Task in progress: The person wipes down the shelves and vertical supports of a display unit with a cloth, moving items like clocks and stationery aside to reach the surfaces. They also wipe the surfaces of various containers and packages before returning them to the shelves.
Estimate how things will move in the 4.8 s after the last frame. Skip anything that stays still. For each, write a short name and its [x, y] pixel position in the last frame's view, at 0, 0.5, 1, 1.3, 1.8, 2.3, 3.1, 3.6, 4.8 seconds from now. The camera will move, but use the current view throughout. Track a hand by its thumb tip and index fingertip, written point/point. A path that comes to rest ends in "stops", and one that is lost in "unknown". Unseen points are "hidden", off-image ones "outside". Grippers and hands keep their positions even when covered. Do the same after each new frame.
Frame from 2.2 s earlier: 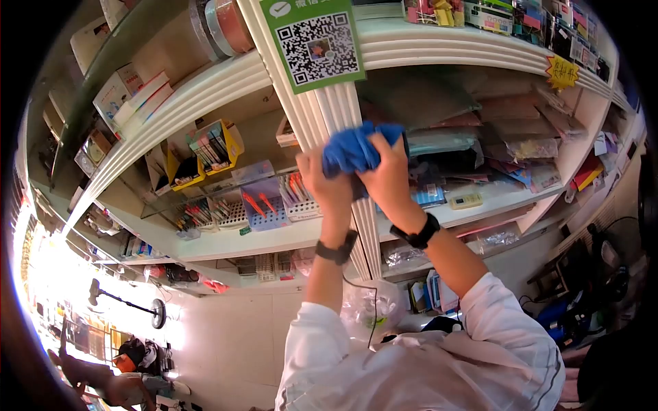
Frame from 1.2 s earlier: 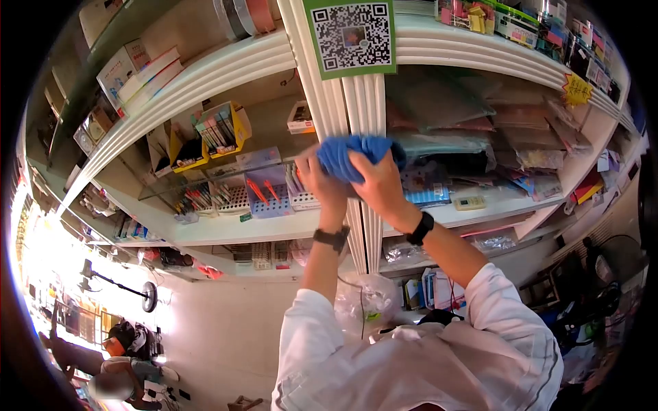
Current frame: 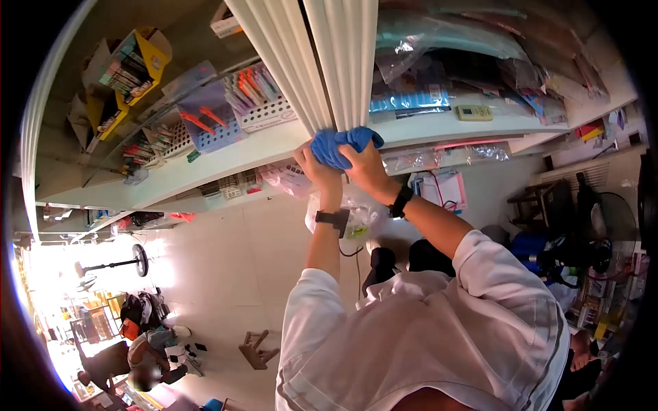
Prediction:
blue cleaning cloth: [341, 145] [356, 154] [442, 134] [411, 133] [420, 141] [437, 140] [458, 159] [530, 120] [530, 127]
left hand: [320, 145]/[315, 140] [340, 160]/[333, 151] [428, 143]/[426, 132] [401, 138]/[394, 129] [407, 147]/[403, 136] [423, 150]/[419, 140] [441, 161]/[442, 145] [526, 128]/[530, 109] [526, 125]/[530, 115]
right hand: [343, 159]/[338, 148] [361, 168]/[362, 148] [442, 147]/[443, 133] [418, 146]/[418, 129] [429, 150]/[432, 136] [447, 152]/[446, 141] [466, 172]/[468, 151] [528, 132]/[529, 119] [526, 140]/[531, 130]

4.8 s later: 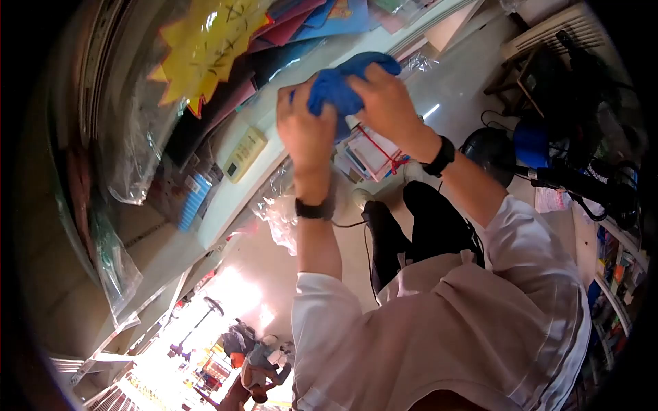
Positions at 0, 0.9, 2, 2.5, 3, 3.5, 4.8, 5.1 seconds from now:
blue cleaning cloth: [341, 88] [338, 167] [191, 227] [182, 206] hidden hidden hidden [177, 154]
left hand: [322, 101]/[316, 75] [326, 180]/[314, 164] [182, 231]/[170, 227] [171, 219]/[166, 210] [174, 205]/[164, 200] [171, 200]/[167, 188] [177, 112]/[163, 98] [172, 160]/[160, 147]
right hand: [354, 112]/[349, 89] [351, 169]/[341, 155] [183, 209]/[174, 205] [187, 190]/[177, 183] [184, 202]/[177, 194] [186, 179]/[178, 171] [176, 112]/[173, 98] [189, 145]/[172, 133]

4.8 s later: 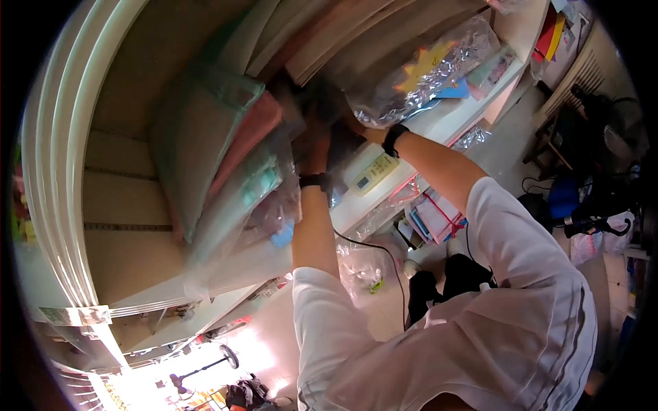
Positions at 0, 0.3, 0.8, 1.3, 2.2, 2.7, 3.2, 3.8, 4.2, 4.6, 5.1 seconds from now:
blue cleaning cloth: hidden [333, 147] hidden hidden [423, 145] [446, 166] [364, 282] [203, 179] [190, 185] [145, 340] [175, 320]
left hand: [320, 124]/[312, 108] [323, 153]/[313, 139] [328, 139]/[321, 125] [327, 140]/[315, 130] [431, 165]/[422, 140] [449, 182]/[440, 156] [352, 295]/[314, 295] [214, 212]/[173, 177] [185, 219]/[158, 190] [159, 336]/[137, 350] [185, 315]/[165, 323]
right hand: [337, 117]/[333, 107] [351, 141]/[336, 129] [356, 137]/[341, 126] [358, 130]/[347, 118] [445, 152]/[439, 143] [462, 172]/[456, 152] [390, 291]/[344, 260] [213, 158]/[193, 148] [204, 165]/[186, 157] [157, 336]/[122, 337] [190, 332]/[155, 333]

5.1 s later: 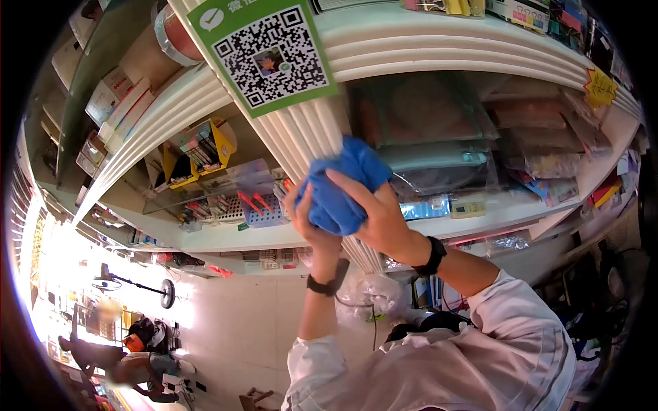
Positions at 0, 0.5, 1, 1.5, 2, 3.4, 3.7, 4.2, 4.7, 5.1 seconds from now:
blue cleaning cloth: [343, 187] [350, 205] [337, 212] [217, 176] [220, 186] [234, 179] [265, 156] [210, 187] [197, 202] [216, 186]
left hand: [335, 195]/[310, 184] [341, 214]/[325, 208] [332, 225]/[320, 203] [213, 187]/[207, 167] [212, 195]/[210, 181] [224, 176]/[225, 166] [249, 162]/[253, 150] [199, 192]/[202, 181] [183, 205]/[190, 192] [203, 192]/[205, 176]
right hand: [339, 212]/[329, 176] [353, 227]/[340, 199] [331, 220]/[332, 203] [223, 181]/[219, 162] [228, 188]/[225, 171] [249, 173]/[243, 160] [277, 160]/[274, 143] [223, 190]/[219, 175] [208, 207]/[204, 194] [226, 189]/[225, 174]

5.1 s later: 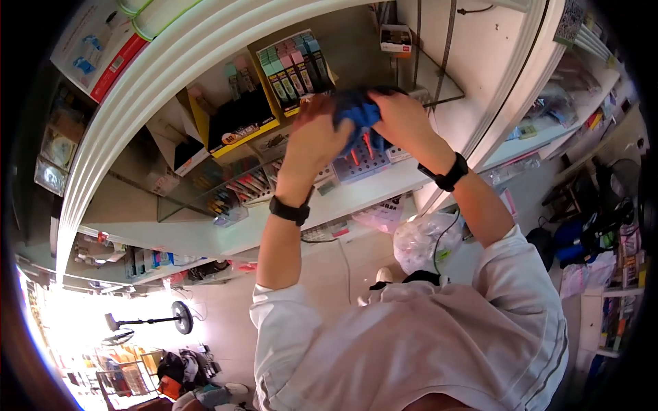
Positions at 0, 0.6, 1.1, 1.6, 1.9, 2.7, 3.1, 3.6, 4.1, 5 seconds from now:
blue cleaning cloth: [359, 115] [353, 132] [198, 185] [198, 205] [206, 188] [256, 229] [267, 238] [275, 217] [258, 242] [298, 226]
left hand: [345, 124]/[335, 102] [328, 149]/[327, 131] [186, 196]/[187, 182] [179, 212]/[185, 200] [192, 200]/[194, 186] [246, 241]/[243, 226] [256, 250]/[255, 236] [267, 227]/[264, 212] [247, 248]/[247, 237] [285, 235]/[285, 223]
right hand: [375, 118]/[367, 98] [363, 141]/[361, 113] [209, 195]/[209, 176] [215, 219]/[209, 197] [222, 200]/[217, 181] [265, 240]/[260, 226] [273, 249]/[270, 237] [284, 224]/[281, 211] [267, 252]/[264, 242] [307, 237]/[302, 227]

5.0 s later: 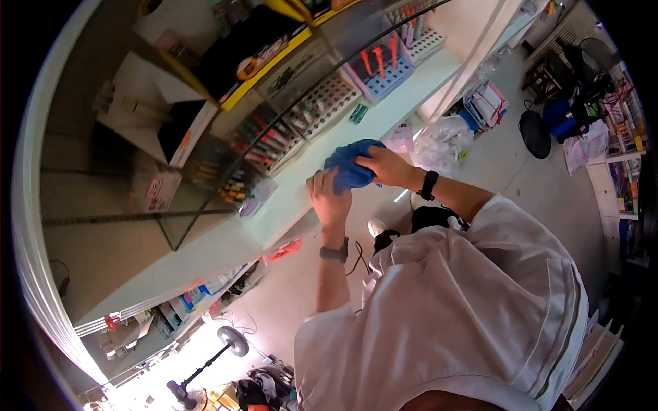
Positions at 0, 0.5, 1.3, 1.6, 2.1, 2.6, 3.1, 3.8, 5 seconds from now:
blue cleaning cloth: [353, 164] [431, 87] [438, 71] [458, 66] [439, 97] [438, 98] [432, 105] [320, 209] [213, 295]
left hand: [341, 182]/[338, 167] [423, 105]/[418, 87] [434, 87]/[429, 71] [448, 79]/[449, 59] [432, 112]/[440, 89] [429, 109]/[438, 89] [422, 119]/[431, 101] [307, 224]/[316, 207] [219, 294]/[196, 305]
right hand: [366, 174]/[357, 164] [439, 98]/[434, 85] [448, 82]/[440, 67] [460, 80]/[460, 63] [436, 104]/[443, 94] [433, 107]/[441, 98] [425, 113]/[432, 107] [323, 211]/[328, 202] [230, 308]/[211, 281]

